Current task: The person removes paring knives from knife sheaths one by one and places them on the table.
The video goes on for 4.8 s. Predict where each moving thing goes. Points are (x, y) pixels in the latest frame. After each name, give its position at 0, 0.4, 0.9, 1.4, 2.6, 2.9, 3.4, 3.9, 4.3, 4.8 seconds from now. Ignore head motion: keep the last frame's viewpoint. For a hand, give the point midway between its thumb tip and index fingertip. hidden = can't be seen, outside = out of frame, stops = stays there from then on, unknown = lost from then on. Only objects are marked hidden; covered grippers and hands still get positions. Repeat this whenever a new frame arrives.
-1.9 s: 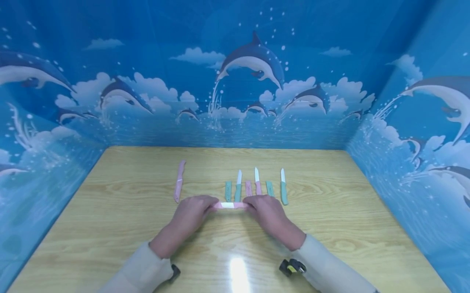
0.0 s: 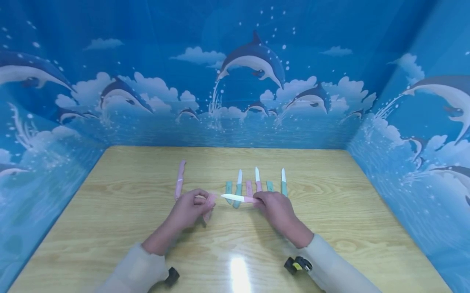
pink paring knife with white blade: (245, 199) (250, 196) (248, 194) (246, 196) (242, 193) (239, 186) (225, 183) (218, 188) stops
pink knife sheath: (209, 208) (210, 208) (211, 207) (212, 207) (214, 204) (212, 201) (210, 193) (209, 194) stops
left hand: (211, 202) (210, 203) (211, 202) (213, 202) (214, 199) (210, 195) (206, 187) stops
right hand: (253, 202) (256, 199) (253, 200) (248, 204) (238, 201) (234, 194) (222, 189) (219, 193) stops

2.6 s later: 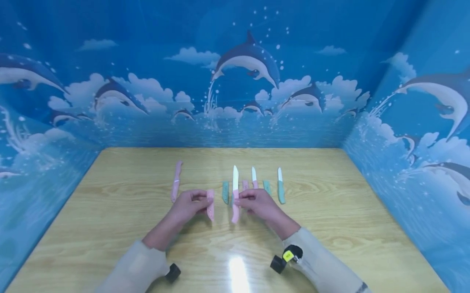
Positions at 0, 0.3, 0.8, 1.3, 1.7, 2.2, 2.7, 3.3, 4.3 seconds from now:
pink paring knife with white blade: (236, 193) (233, 186) (219, 183) (213, 188) (211, 188) (211, 189) (212, 184) stops
pink knife sheath: (210, 204) (208, 201) (206, 193) (205, 194) (204, 196) (204, 198) (205, 192) stops
left hand: (210, 199) (207, 195) (202, 187) (204, 189) (203, 190) (203, 190) (195, 183) (174, 172) (175, 181)
right hand: (235, 200) (230, 193) (218, 189) (216, 194) (215, 192) (215, 193) (210, 186) (187, 189) (173, 200)

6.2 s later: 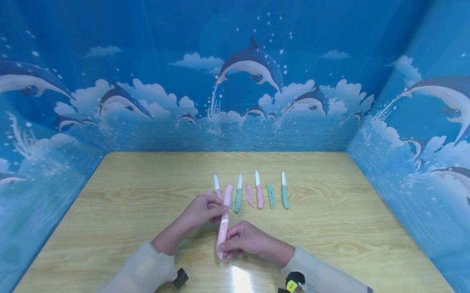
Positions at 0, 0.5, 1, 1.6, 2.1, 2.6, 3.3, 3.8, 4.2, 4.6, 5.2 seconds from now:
pink paring knife with white blade: (225, 212) (220, 209) (222, 214) (239, 222) (236, 223) (235, 223) (228, 215) (228, 214) (232, 210) stops
pink knife sheath: (222, 238) (231, 232) (242, 196) (237, 198) (236, 199) (235, 200) (224, 188) (222, 189) (215, 208) (218, 212) (218, 213)
left hand: (226, 208) (218, 202) (221, 217) (240, 237) (238, 216) (237, 215) (228, 202) (227, 200) (214, 205) (217, 213) (219, 205)
right hand: (218, 250) (232, 241) (247, 189) (231, 189) (230, 190) (232, 191) (224, 228) (225, 230) (244, 211) (248, 206) (246, 206)

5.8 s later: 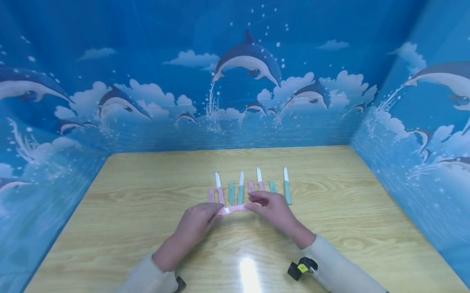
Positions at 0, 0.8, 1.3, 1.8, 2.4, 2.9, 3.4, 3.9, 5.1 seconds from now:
pink paring knife with white blade: (234, 209) (237, 208) (239, 208) (240, 210) (241, 210) (243, 211) (244, 211) (247, 212) (249, 212)
pink knife sheath: (220, 212) (223, 209) (225, 210) (223, 211) (221, 212) (218, 212) (217, 213) (215, 214) (208, 215)
left hand: (222, 213) (223, 209) (220, 211) (219, 211) (217, 212) (215, 212) (213, 213) (211, 213) (209, 210)
right hand: (244, 203) (242, 209) (245, 210) (247, 211) (248, 211) (251, 211) (251, 213) (255, 213) (257, 213)

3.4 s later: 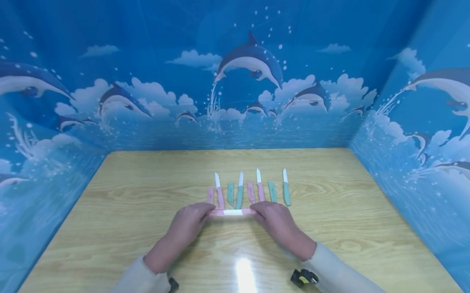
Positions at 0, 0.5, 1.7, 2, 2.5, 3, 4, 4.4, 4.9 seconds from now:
pink paring knife with white blade: (243, 212) (246, 213) (249, 212) (249, 210) (253, 204) (250, 208) (215, 193) (202, 191) (198, 191)
pink knife sheath: (216, 212) (214, 214) (207, 215) (208, 215) (209, 216) (212, 217) (188, 202) stops
left hand: (212, 213) (210, 213) (208, 210) (208, 211) (210, 212) (211, 215) (187, 200) stops
right hand: (251, 213) (254, 214) (256, 214) (257, 213) (250, 212) (248, 213) (213, 197) (200, 195) (197, 191)

